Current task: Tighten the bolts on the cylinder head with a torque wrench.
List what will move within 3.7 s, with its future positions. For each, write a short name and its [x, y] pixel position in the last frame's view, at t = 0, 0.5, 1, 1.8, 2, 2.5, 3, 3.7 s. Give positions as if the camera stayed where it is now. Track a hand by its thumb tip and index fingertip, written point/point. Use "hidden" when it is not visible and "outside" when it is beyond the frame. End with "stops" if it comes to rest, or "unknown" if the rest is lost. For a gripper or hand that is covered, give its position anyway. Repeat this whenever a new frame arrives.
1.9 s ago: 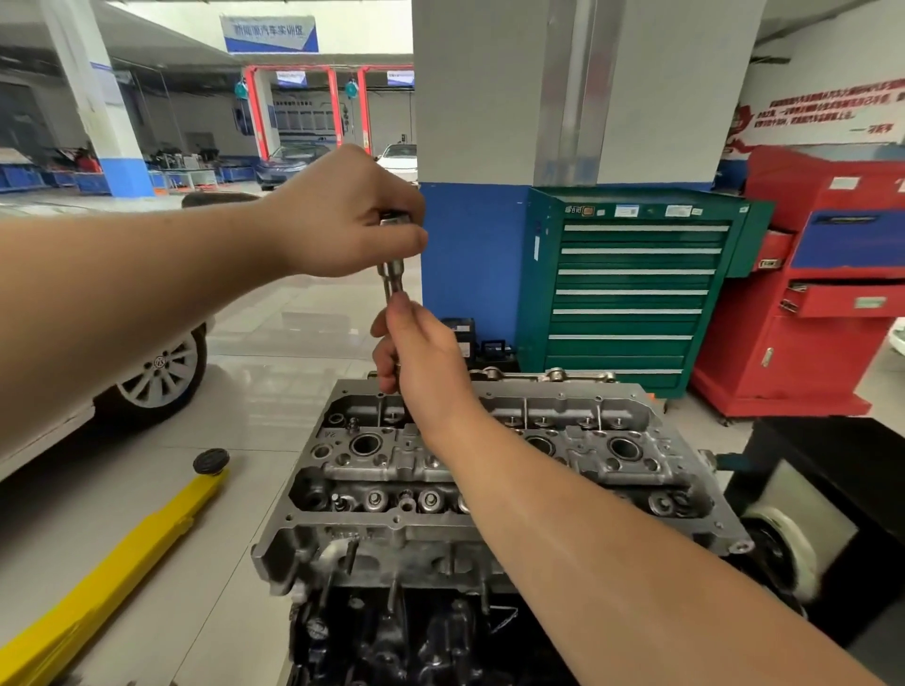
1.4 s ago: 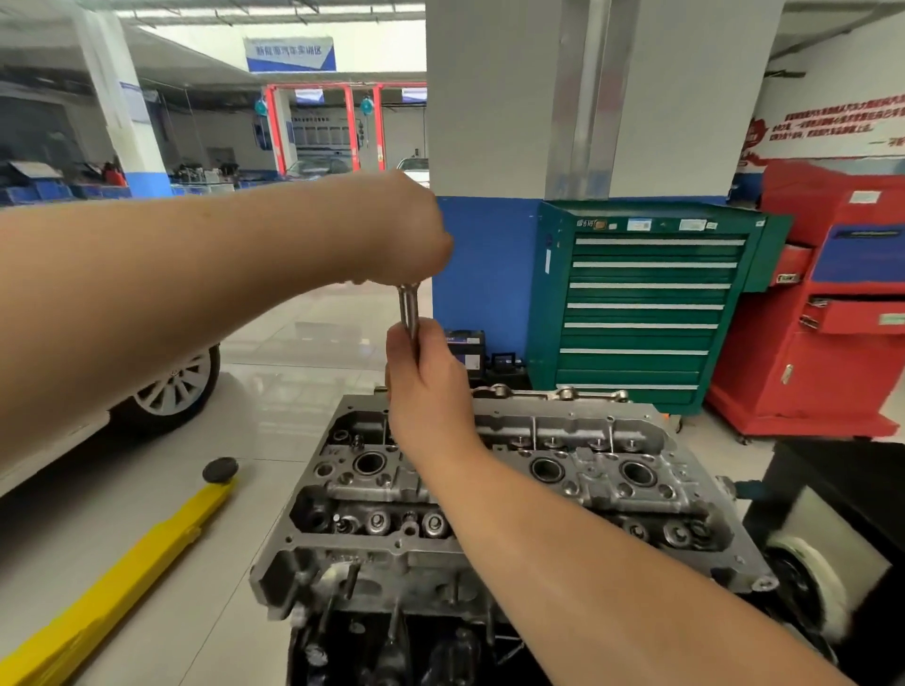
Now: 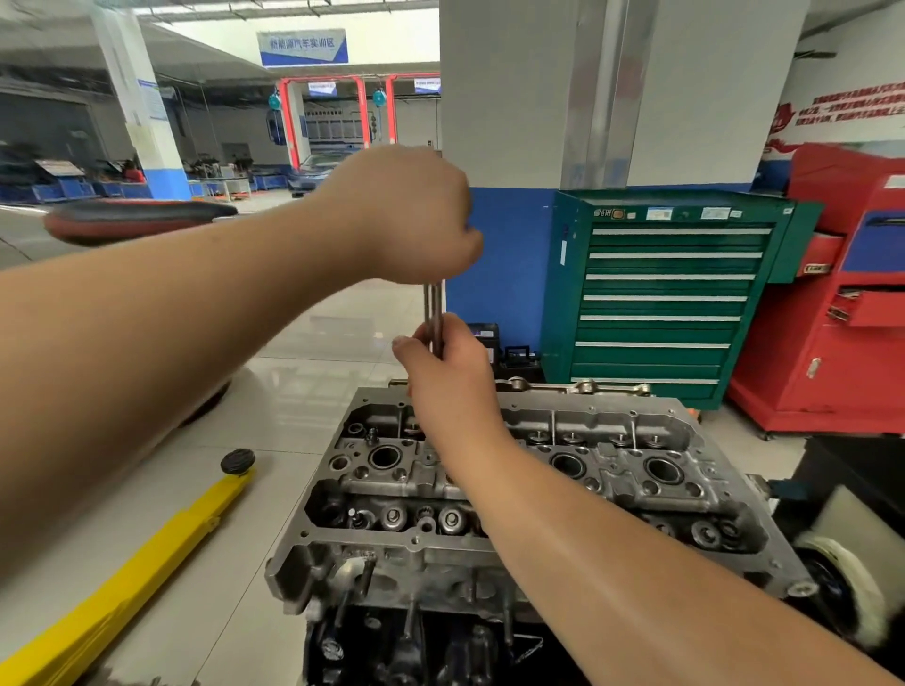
ratchet wrench with red-black handle and socket extension: [433, 291] [421, 277] [427, 267] [409, 285] [420, 303] [440, 276] [417, 279] [443, 268]
left hand: [468, 221]/[419, 234] [460, 200]/[427, 234] [461, 238]/[462, 255] [473, 194]/[402, 250] [464, 224]/[392, 244] [480, 241]/[449, 257] [456, 218]/[408, 225] [477, 213]/[475, 251]
right hand: [399, 337]/[415, 351] [404, 320]/[406, 351] [398, 324]/[410, 352] [394, 327]/[401, 364] [399, 329]/[405, 366] [443, 301]/[403, 332] [409, 321]/[394, 345] [393, 115]/[401, 175]

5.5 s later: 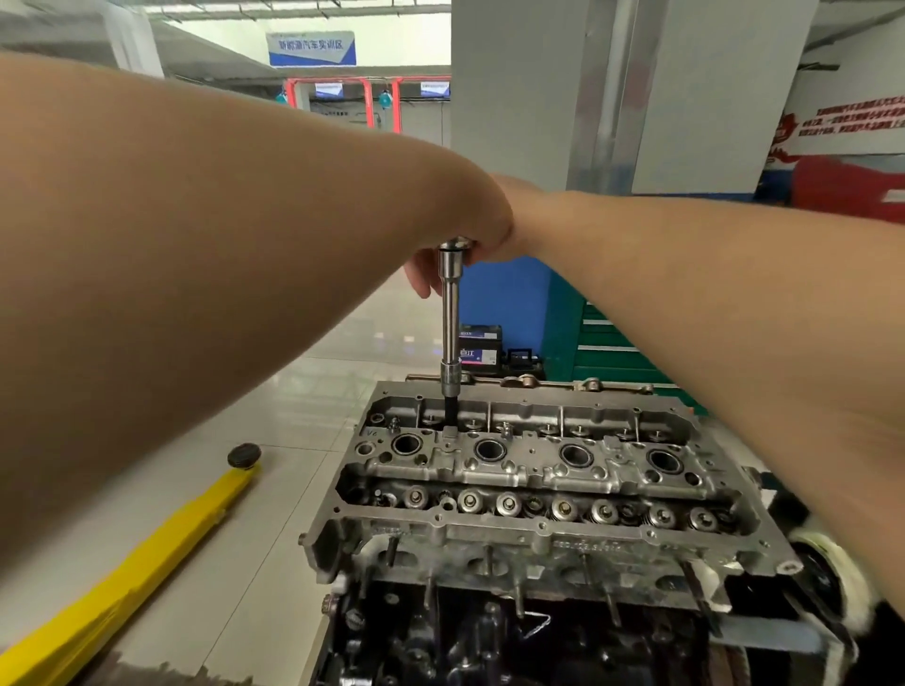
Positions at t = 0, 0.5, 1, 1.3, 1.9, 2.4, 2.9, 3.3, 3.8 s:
ratchet wrench with red-black handle and socket extension: hidden hidden [459, 283] [460, 286] [474, 257] [407, 220] [385, 241] [385, 242] [377, 255]

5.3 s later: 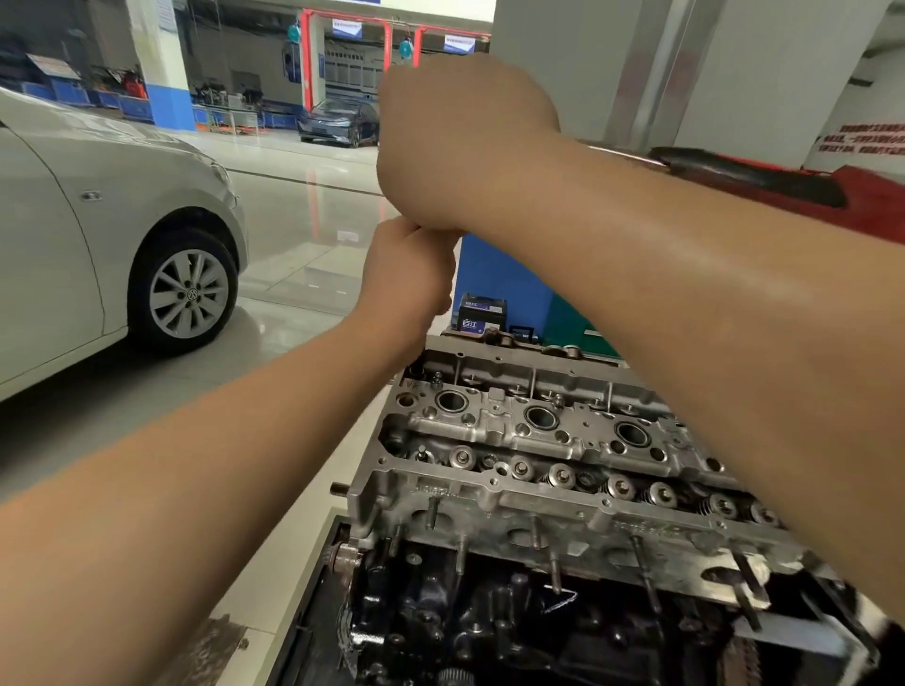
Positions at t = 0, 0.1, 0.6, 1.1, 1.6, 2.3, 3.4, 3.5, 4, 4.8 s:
ratchet wrench with red-black handle and socket extension: hidden hidden [423, 189] [419, 201] [432, 186] [449, 210] [437, 205] [445, 195] [423, 199] [439, 203]

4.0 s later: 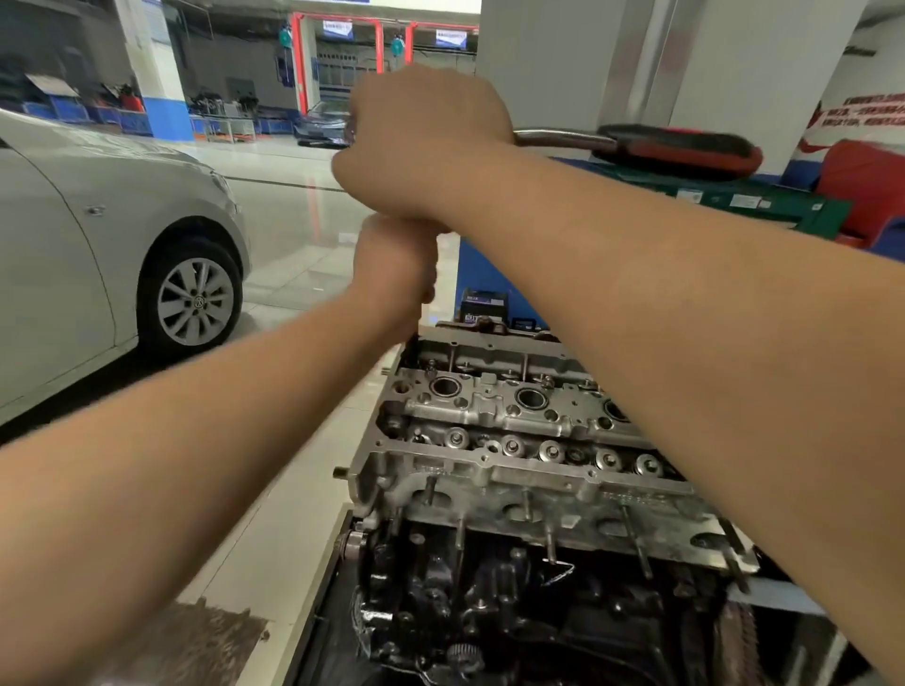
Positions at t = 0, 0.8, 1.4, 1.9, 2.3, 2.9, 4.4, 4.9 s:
ratchet wrench with red-black handle and socket extension: [407, 195] [423, 199] [418, 192] [427, 193] [411, 190] [423, 189] [399, 202] [410, 200]
left hand: [433, 242]/[430, 247] [443, 239]/[451, 243] [448, 235]/[427, 242] [454, 230]/[420, 230] [440, 230]/[418, 236] [452, 238]/[443, 245] [426, 257]/[418, 257] [420, 247]/[419, 239]
right hand: [365, 142]/[374, 147] [409, 137]/[401, 141] [366, 137]/[413, 154] [384, 132]/[427, 155] [352, 140]/[410, 156] [403, 131]/[407, 146] [374, 137]/[384, 156] [349, 148]/[388, 160]

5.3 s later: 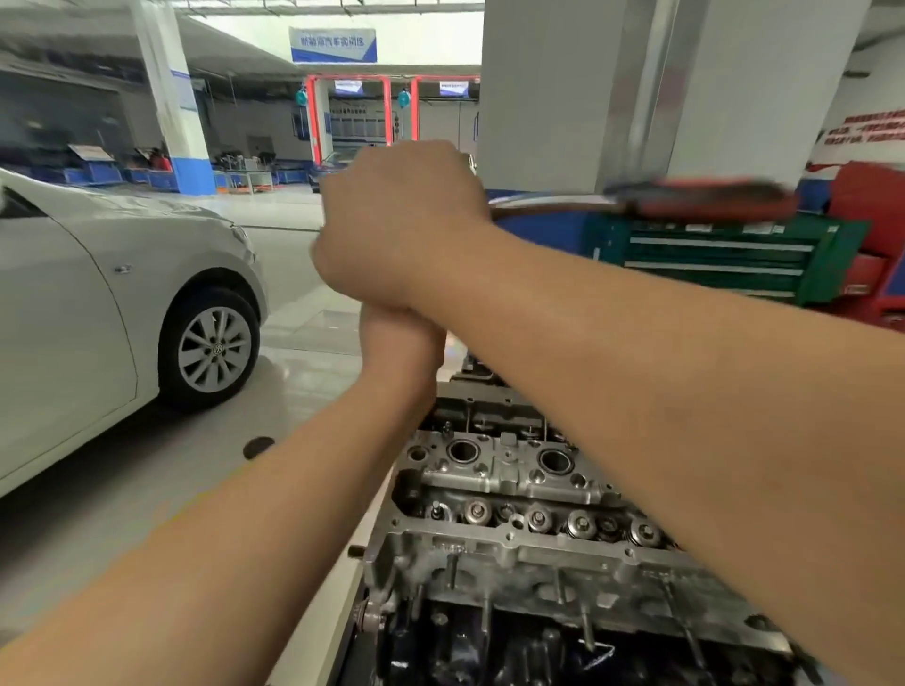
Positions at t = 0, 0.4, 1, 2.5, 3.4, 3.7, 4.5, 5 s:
ratchet wrench with red-black handle and socket extension: [407, 266] [425, 267] [437, 268] [437, 252] [413, 273] [433, 267] [432, 262] [422, 266]
left hand: [436, 299]/[433, 302] [440, 289]/[438, 299] [456, 279]/[451, 297] [466, 298]/[454, 315] [457, 309]/[435, 331] [458, 299]/[453, 320] [465, 324]/[426, 327] [464, 309]/[418, 320]
right hand: [354, 221]/[377, 226] [370, 215]/[383, 223] [389, 191]/[441, 199] [411, 215]/[403, 219] [362, 203]/[423, 216] [409, 206]/[427, 186] [383, 194]/[419, 226] [382, 197]/[405, 217]

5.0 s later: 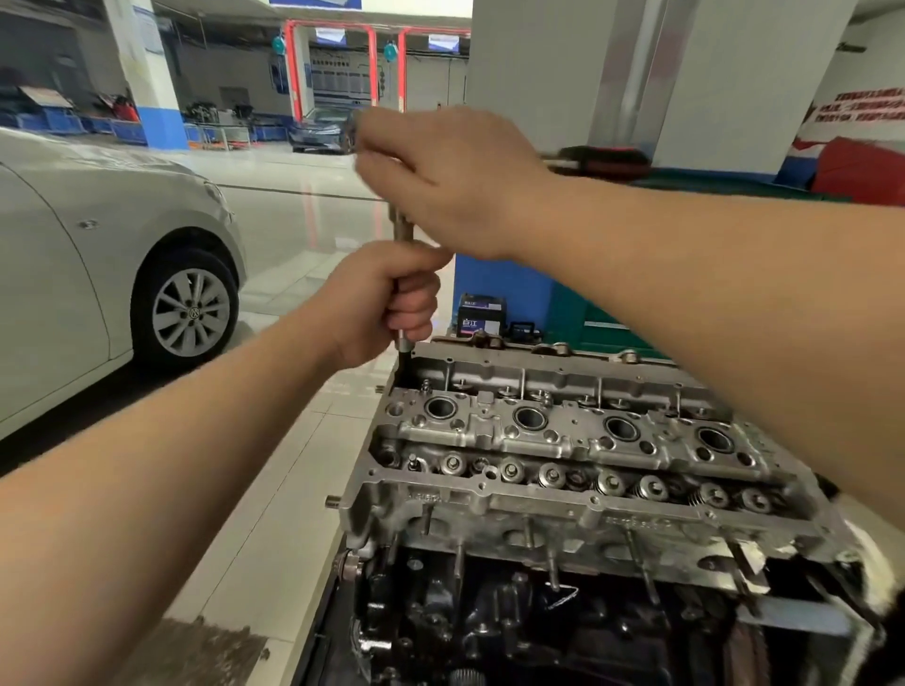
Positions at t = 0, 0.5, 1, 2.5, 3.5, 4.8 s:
ratchet wrench with red-black handle and socket extension: [402, 219] [403, 221] [404, 219] [403, 221] [396, 230] [417, 243]
left hand: [444, 266]/[397, 276] [436, 268]/[404, 271] [441, 245]/[418, 296] [452, 273]/[411, 292] [444, 266]/[403, 276] [447, 266]/[436, 279]
right hand: [359, 141]/[384, 166] [344, 136]/[393, 170] [350, 145]/[400, 174] [337, 146]/[402, 171] [334, 172]/[412, 171] [388, 156]/[429, 165]

